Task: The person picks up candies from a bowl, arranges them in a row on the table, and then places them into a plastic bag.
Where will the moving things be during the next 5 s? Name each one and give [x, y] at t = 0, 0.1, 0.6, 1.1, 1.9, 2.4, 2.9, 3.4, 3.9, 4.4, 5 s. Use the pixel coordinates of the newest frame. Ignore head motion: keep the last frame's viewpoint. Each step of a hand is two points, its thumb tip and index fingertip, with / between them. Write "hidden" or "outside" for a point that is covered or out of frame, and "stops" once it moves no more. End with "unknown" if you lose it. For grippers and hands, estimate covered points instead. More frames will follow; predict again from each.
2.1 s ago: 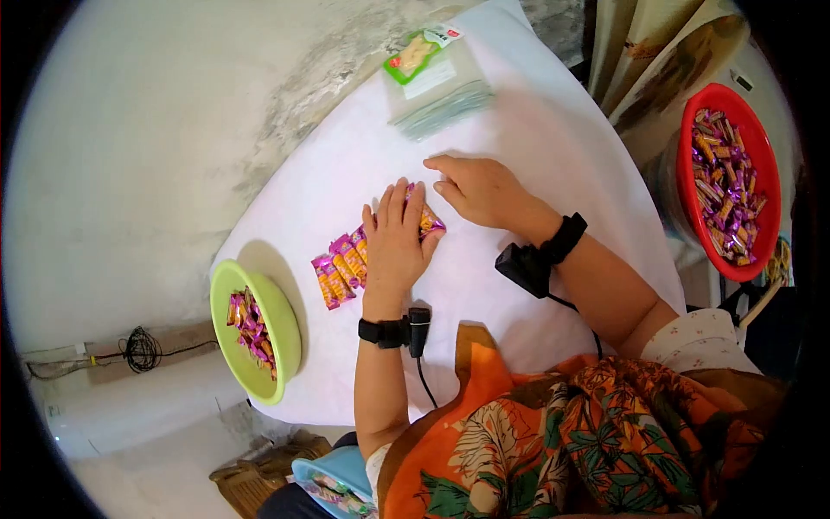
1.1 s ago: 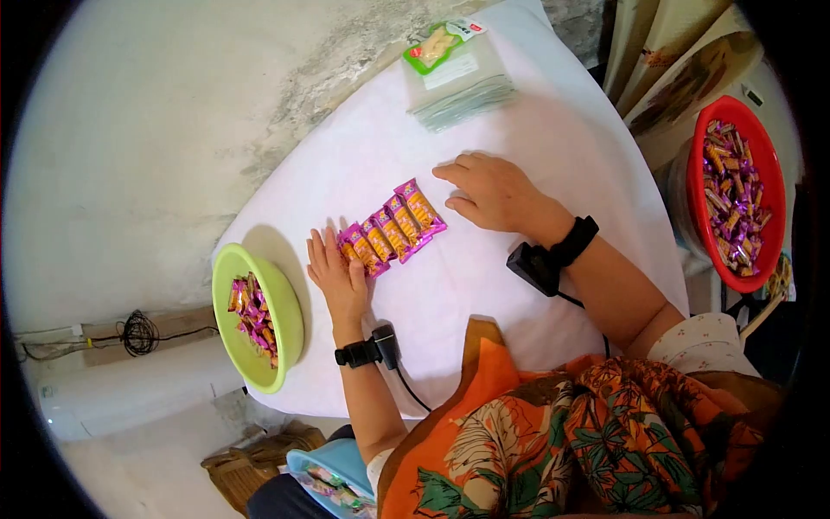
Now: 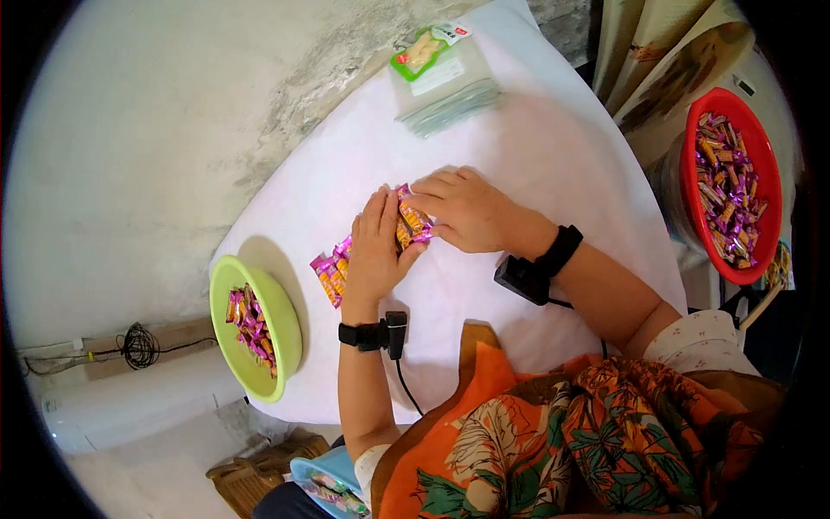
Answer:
clear plastic zip bag: [442, 82] [442, 82] [442, 82] [442, 82] [442, 82] [442, 82] [442, 82] [442, 82] [438, 90] [399, 124] [408, 185]
purple and orange wrapped candy: [414, 214] [416, 220] [409, 213] [409, 212] [408, 211] [407, 212] [409, 212] [391, 222] stops
left hand: [428, 242]/[388, 186] [428, 248]/[391, 191] [367, 288]/[324, 254] [381, 283]/[334, 240] [379, 281]/[337, 239] [395, 268]/[352, 221] [408, 261]/[370, 213] [435, 230]/[443, 215] [413, 229]/[418, 215] [416, 224]/[414, 203] [408, 222]/[420, 219]
right hand: [434, 224]/[414, 197] [433, 230]/[412, 203] [435, 246]/[405, 215] [437, 248]/[407, 217] [440, 247]/[410, 214] [439, 249]/[409, 213] [434, 256]/[406, 218] [468, 123]/[464, 103] [439, 72]/[450, 70] [446, 173]/[430, 169] [432, 222]/[436, 217]

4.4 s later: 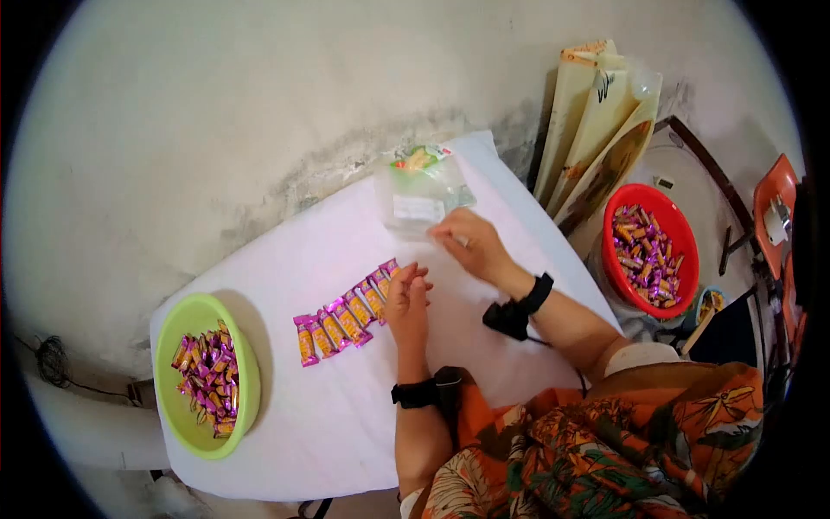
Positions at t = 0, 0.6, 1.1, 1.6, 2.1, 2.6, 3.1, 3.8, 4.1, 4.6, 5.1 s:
clear plastic zip bag: [418, 197] [407, 249] [399, 263] [421, 267] [402, 282] [365, 278] [352, 291] [472, 275] [474, 272] [464, 268] [457, 262]
purple and orange wrapped candy: [392, 271] [392, 271] [392, 271] [392, 271] [400, 279] [407, 285] [443, 247] [504, 299] [504, 281] [482, 262] [472, 247]
left hand: [414, 275]/[412, 262] [403, 278]/[412, 278] [403, 280]/[406, 284] [420, 284]/[399, 273] [375, 293]/[369, 283] [338, 304]/[335, 307] [331, 308]/[329, 314] [461, 293]/[456, 291] [469, 303]/[464, 297] [469, 299]/[477, 278] [466, 300]/[473, 279]
right hand: [444, 236]/[435, 230] [427, 275]/[430, 271] [424, 277]/[425, 273] [453, 254]/[456, 247] [460, 251]/[469, 230] [413, 288]/[420, 272] [459, 260]/[463, 257] [521, 303]/[520, 300] [518, 288]/[519, 276] [507, 280]/[494, 264] [495, 265]/[490, 259]

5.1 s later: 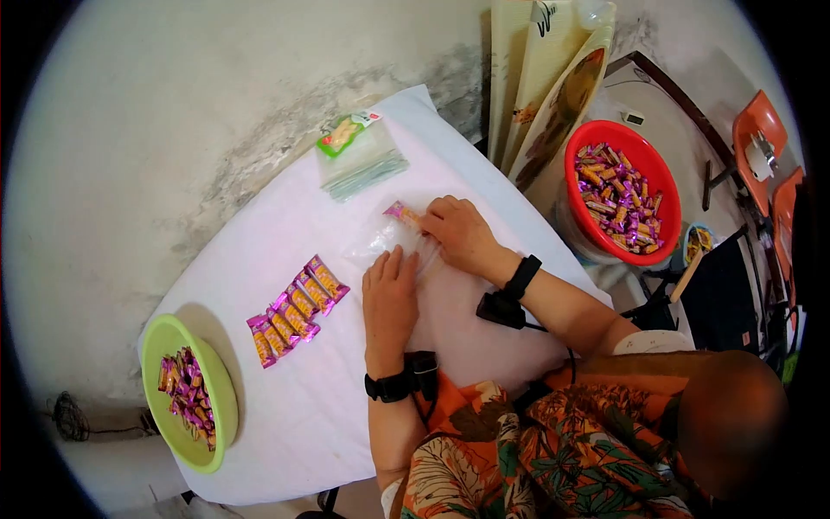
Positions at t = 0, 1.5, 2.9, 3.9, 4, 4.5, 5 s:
clear plastic zip bag: [392, 236] [376, 229] [381, 240] [378, 240] [377, 241] [370, 240] [380, 231]
purple and orange wrapped candy: [406, 217] [383, 215] stops
purple and orange wrapped candy: [327, 279] [317, 277] [420, 257] [379, 227] [379, 226] [372, 221] [372, 226]
left hand: [407, 276]/[411, 253] [409, 291]/[400, 270] [404, 275]/[397, 275] [407, 284]/[396, 276] [408, 283]/[397, 276] [405, 281]/[395, 276] [402, 278]/[385, 256]
right hand: [435, 233]/[427, 227] [336, 293]/[335, 289] [436, 258]/[412, 244] [417, 245]/[401, 239] [416, 245]/[400, 238] [411, 238]/[393, 229] [337, 315]/[320, 308]

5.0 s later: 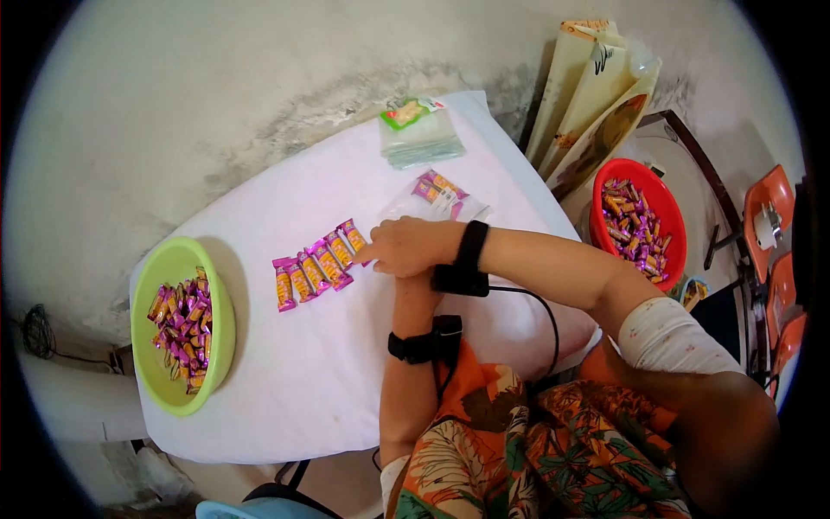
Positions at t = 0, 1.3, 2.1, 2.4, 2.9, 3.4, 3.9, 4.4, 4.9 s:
purple and orange wrapped candy: [354, 240] [456, 232] [419, 204] stops
purple and orange wrapped candy: [341, 252] [341, 252] [341, 252] [341, 252] [338, 245] [484, 241] [449, 241] [442, 241] [408, 225]
left hand: [444, 249]/[434, 225] [445, 242]/[437, 242] [445, 244]/[437, 242] [442, 245]/[435, 242] [449, 254]/[438, 234] [435, 246]/[427, 247] [432, 242]/[424, 243] [431, 248]/[427, 250] [433, 252]/[429, 248]
right hand: [380, 266]/[362, 258] [474, 242]/[461, 226] [458, 221]/[442, 204] [456, 224]/[429, 204] [361, 262]/[349, 264] [515, 254]/[503, 249] [474, 252]/[462, 249] [463, 245]/[448, 226] [440, 232]/[430, 221]

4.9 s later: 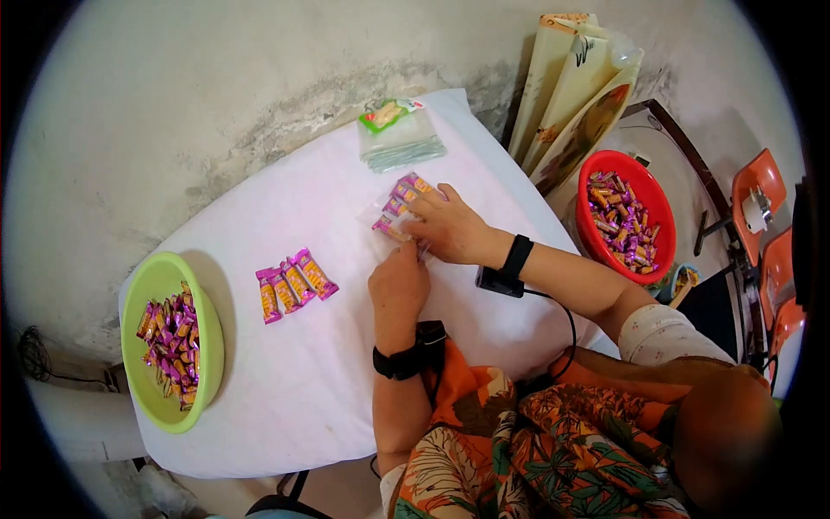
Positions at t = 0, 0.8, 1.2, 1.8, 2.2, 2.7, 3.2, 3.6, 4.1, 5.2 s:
purple and orange wrapped candy: [390, 230] [383, 223] [382, 221] [361, 224] stops
purple and orange wrapped candy: [314, 275] [314, 275] [314, 275] [314, 275] [314, 275] [313, 272] [365, 207] [451, 241] [418, 230] [396, 221]
right hand: [423, 235]/[412, 224] [429, 228]/[414, 215] [413, 233]/[401, 220] [439, 218]/[420, 203] [449, 208]/[432, 189] [337, 293]/[324, 289] [393, 229]/[384, 222] [479, 255]/[470, 250] [418, 235]/[421, 234] [393, 223]/[391, 222]

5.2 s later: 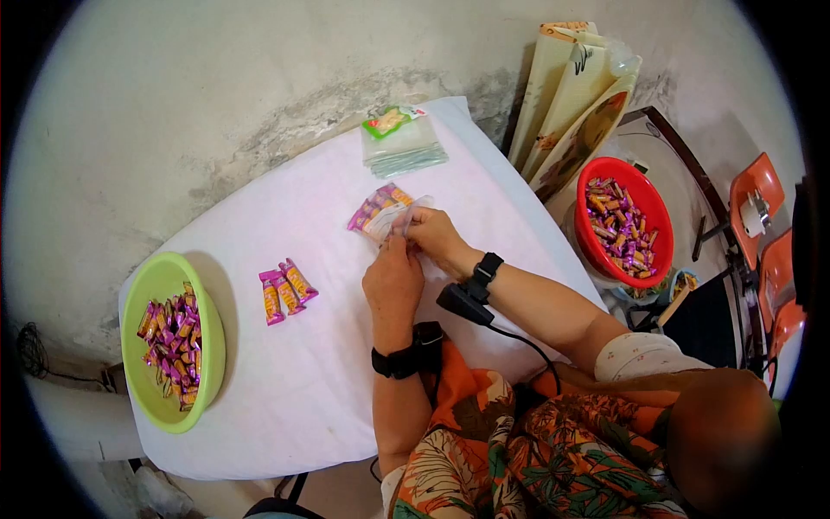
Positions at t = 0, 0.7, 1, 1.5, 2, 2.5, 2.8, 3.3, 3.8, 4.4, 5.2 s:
clear plastic zip bag: [388, 215] [382, 218] [380, 212] [387, 215] [386, 219] [386, 217] [377, 217] [375, 217] [367, 219] stops
purple and orange wrapped candy: [297, 282] [297, 282] [297, 282] [296, 275] [446, 253] [409, 234] [397, 231] [389, 229] [381, 228] hidden hidden
left hand: [409, 246]/[404, 240] [399, 250]/[395, 249] [399, 261]/[391, 247] [396, 263]/[386, 249] [399, 250]/[393, 252] [399, 251]/[393, 251] [395, 250]/[390, 252] [397, 250]/[392, 251] [394, 249]/[388, 252] [381, 254]/[377, 257] [384, 261]/[374, 243]
right hand: [395, 227]/[393, 226] [406, 229]/[400, 232] [376, 253]/[364, 242] [311, 299]/[305, 294] [467, 262]/[456, 256] [421, 247]/[410, 241] [410, 231]/[405, 224] [396, 226]/[400, 223] [386, 221]/[389, 220] [407, 210]/[407, 193] [314, 302]/[291, 293]

